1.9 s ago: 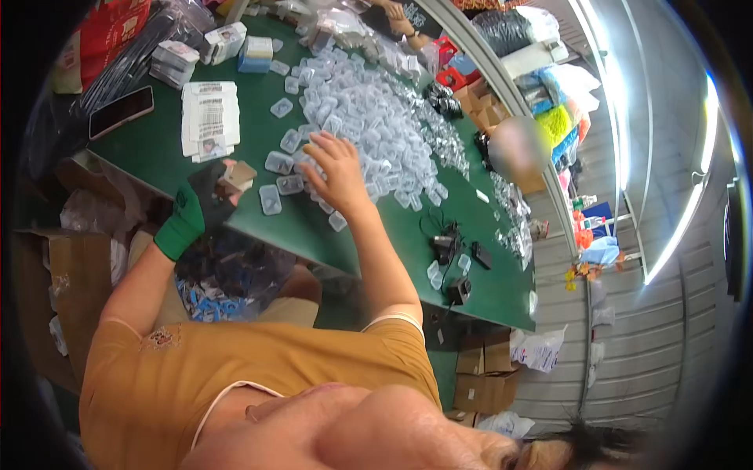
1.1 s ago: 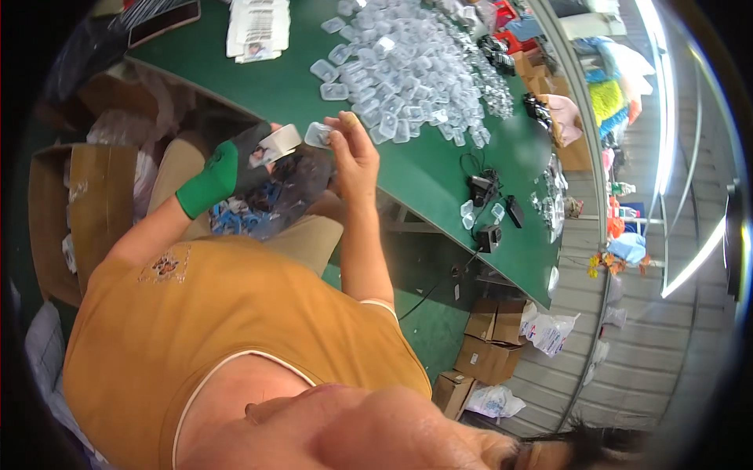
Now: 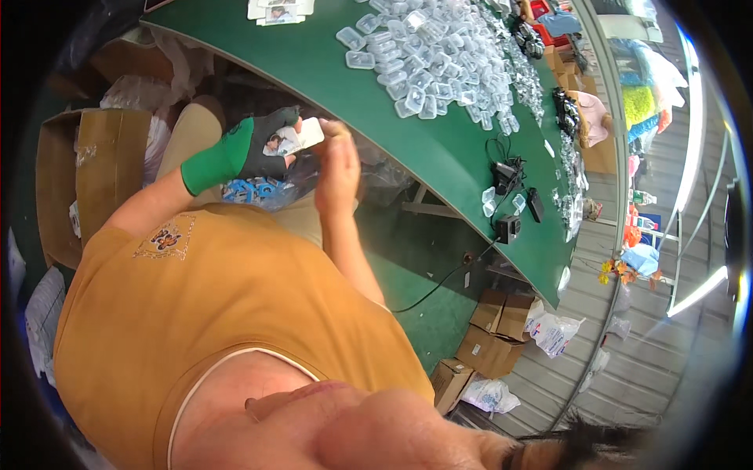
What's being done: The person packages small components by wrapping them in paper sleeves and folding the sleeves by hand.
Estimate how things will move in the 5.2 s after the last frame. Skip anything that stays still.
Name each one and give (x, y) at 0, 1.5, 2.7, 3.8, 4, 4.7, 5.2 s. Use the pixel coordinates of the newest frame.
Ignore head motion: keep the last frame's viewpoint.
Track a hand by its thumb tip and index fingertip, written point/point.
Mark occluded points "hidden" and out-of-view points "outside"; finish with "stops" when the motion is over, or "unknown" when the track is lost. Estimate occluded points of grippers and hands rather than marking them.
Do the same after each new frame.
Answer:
small printed paper sleeve box: (292, 139) (288, 132) (275, 151) (270, 159) (275, 154) (262, 154) hidden
left hand: (286, 158)/(296, 123) (283, 154)/(299, 83) (270, 166)/(293, 105) (269, 167)/(291, 108) (272, 166)/(294, 108) (266, 163)/(281, 105) (264, 67)/(274, 38)
right hand: (334, 136)/(323, 122) (306, 131)/(308, 126) (289, 137)/(285, 134) (278, 146)/(285, 145) (290, 139)/(287, 143) (271, 162)/(275, 143) (300, 153)/(304, 143)

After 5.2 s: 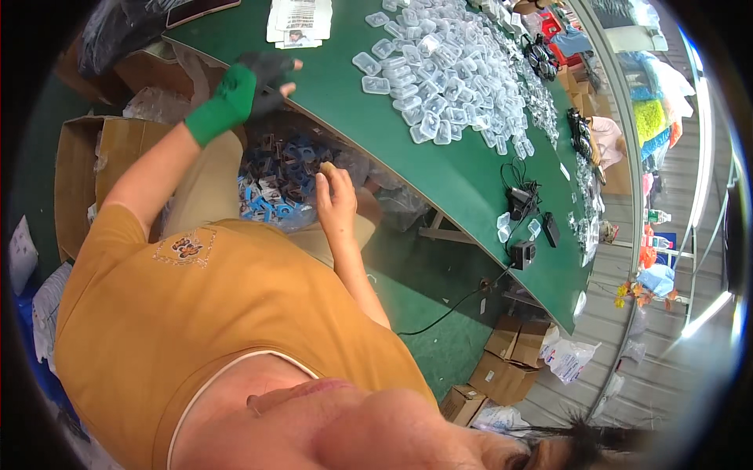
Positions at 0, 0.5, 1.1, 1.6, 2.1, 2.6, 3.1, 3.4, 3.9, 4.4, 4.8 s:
small printed paper sleeve box: (298, 39) (299, 34) (291, 96) (300, 153) (291, 138) (301, 148) (304, 154) (304, 157) (293, 162) (294, 148) (305, 160)
small clear plastic case: (375, 85) (375, 85) (375, 85) (375, 85) (359, 107) (338, 136) hidden hidden hidden hidden hidden
left hand: (285, 89)/(295, 61) (282, 50)/(289, 31) (265, 97)/(279, 86) (287, 167)/(300, 132) (292, 162)/(289, 122) (300, 165)/(308, 132) (305, 172)/(309, 135) (298, 177)/(307, 142) (300, 175)/(316, 124) (301, 164)/(311, 106) (305, 171)/(338, 109)
right hand: (319, 175)/(323, 165) (325, 179)/(325, 171) (320, 151)/(313, 143) (313, 151)/(314, 142) (338, 101)/(366, 80) (353, 137)/(359, 124) (312, 164)/(314, 149) (349, 148)/(334, 136) (309, 162)/(313, 158) (312, 163)/(318, 149) (328, 145)/(327, 134)

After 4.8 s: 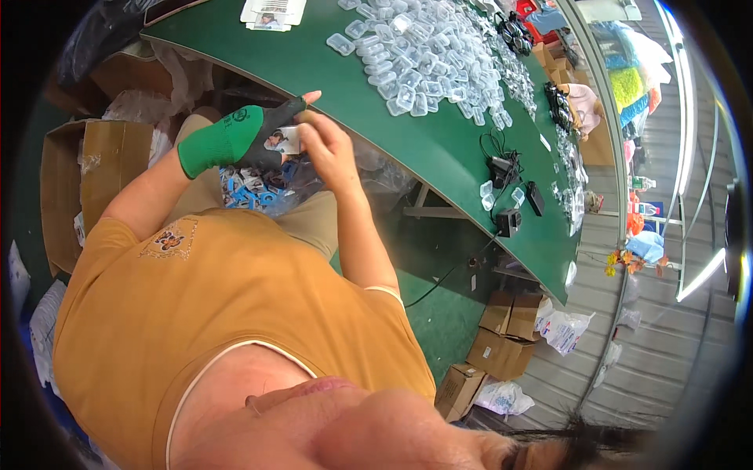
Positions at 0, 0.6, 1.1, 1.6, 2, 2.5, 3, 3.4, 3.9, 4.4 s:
small printed paper sleeve box: (284, 140) (301, 124) (287, 132) (275, 143) (271, 139) hidden hidden hidden hidden hidden
small printed paper sleeve box: (268, 20) (268, 20) (268, 20) (268, 20) (268, 20) (268, 20) (271, 22) (273, 24) (295, 119) (280, 119)
left hand: (284, 152)/(313, 89) (285, 150)/(302, 105) (284, 154)/(295, 116) (275, 150)/(294, 96) (277, 149)/(292, 91) (272, 92)/(281, 45) (252, 31)/(264, 7) (247, 34)/(260, 15) (286, 125)/(306, 87) (280, 140)/(284, 113)
right hand: (306, 126)/(305, 115) (301, 137)/(322, 107) (298, 135)/(297, 114) (290, 133)/(292, 127) (288, 147)/(288, 132) (311, 148)/(313, 136) (287, 151)/(287, 143) (288, 148)/(285, 140) (313, 118)/(312, 105) (387, 106)/(402, 99)

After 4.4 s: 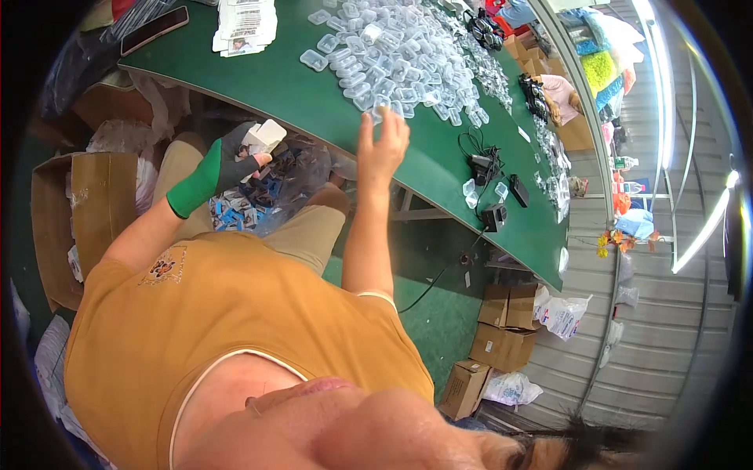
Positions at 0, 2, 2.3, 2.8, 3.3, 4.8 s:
small printed paper sleeve box: (262, 139) (268, 169) (274, 171) (264, 160) (311, 125) (268, 152)
left hand: (264, 159)/(265, 132) (265, 180)/(285, 126) (271, 179)/(294, 128) (271, 175)/(279, 113) (273, 144)/(274, 83) (261, 164)/(283, 108)
right hand: (365, 117)/(379, 108) (281, 157)/(278, 153) (288, 155)/(284, 155) (281, 167)/(282, 153) (312, 141)/(317, 136) (279, 153)/(282, 146)

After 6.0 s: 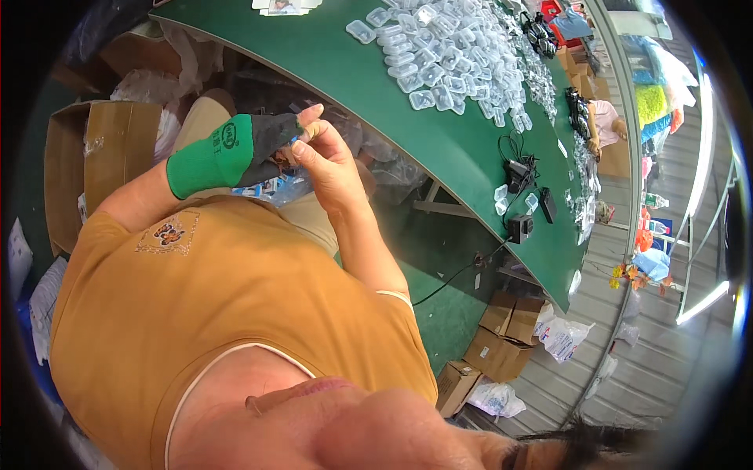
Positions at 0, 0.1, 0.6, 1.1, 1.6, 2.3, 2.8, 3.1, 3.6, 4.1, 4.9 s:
small printed paper sleeve box: (284, 6) (284, 6) (284, 6) (284, 6) (282, 8) (293, 105) (262, 96) (277, 108) (288, 145) (281, 165) (285, 180)
small clear plastic case: (360, 32) (360, 32) (360, 32) (360, 32) (360, 32) (360, 32) (346, 28) (311, 71) hidden hidden hidden
left hand: (284, 158)/(320, 107) (279, 165)/(320, 116) (276, 161)/(302, 95) (270, 13)/outside (264, 21)/outside (281, 121)/(292, 88) (259, 116)/(266, 89) (272, 127)/(282, 88) (274, 159)/(289, 129) (274, 182)/(288, 152) (280, 191)/(291, 163)
right hand: (293, 147)/(300, 139) (289, 145)/(297, 137) (294, 143)/(291, 129) (309, 142)/(302, 139) (302, 134)/(296, 131) (317, 101)/(314, 92) (315, 50)/(346, 26) (309, 85)/(320, 64) (300, 135)/(311, 123) (290, 170)/(290, 164) (287, 170)/(292, 162)

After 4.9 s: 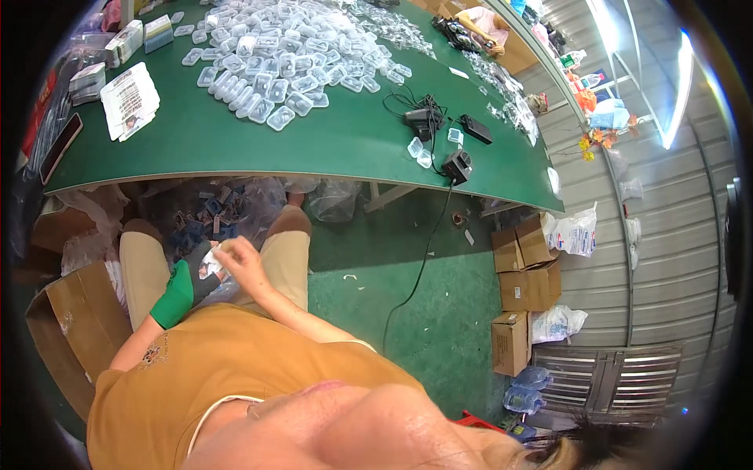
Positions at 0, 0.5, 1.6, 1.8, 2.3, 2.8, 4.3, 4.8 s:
small printed paper sleeve box: (212, 263) (202, 243) (208, 255) (211, 257) (205, 240) (203, 244) (215, 261) (211, 227)
left hand: (220, 274)/(216, 245) (210, 256)/(205, 233) (214, 268)/(202, 224) (215, 269)/(203, 224) (212, 249)/(195, 196) (214, 258)/(196, 197) (222, 278)/(219, 210) (211, 256)/(197, 211)
right hand: (219, 252)/(220, 243) (213, 252)/(211, 238) (213, 240)/(210, 243) (215, 244)/(212, 245) (220, 242)/(216, 230) (219, 236)/(217, 237) (213, 250)/(213, 239) (215, 245)/(221, 203)

